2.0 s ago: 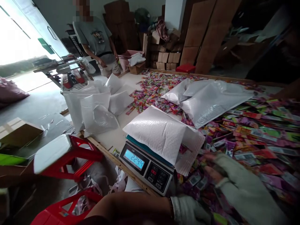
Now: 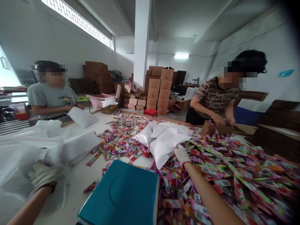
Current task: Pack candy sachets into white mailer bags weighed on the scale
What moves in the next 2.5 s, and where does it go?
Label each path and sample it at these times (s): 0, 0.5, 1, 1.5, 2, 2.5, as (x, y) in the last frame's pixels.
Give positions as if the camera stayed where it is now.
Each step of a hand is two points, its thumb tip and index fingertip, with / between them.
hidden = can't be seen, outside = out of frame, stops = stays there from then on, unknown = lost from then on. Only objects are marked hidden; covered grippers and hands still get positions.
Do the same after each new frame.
white bubble mailer bag: (166, 146) (126, 176) (141, 205) stops
right hand: (172, 147)/(172, 150) (157, 167)/(152, 168) unknown

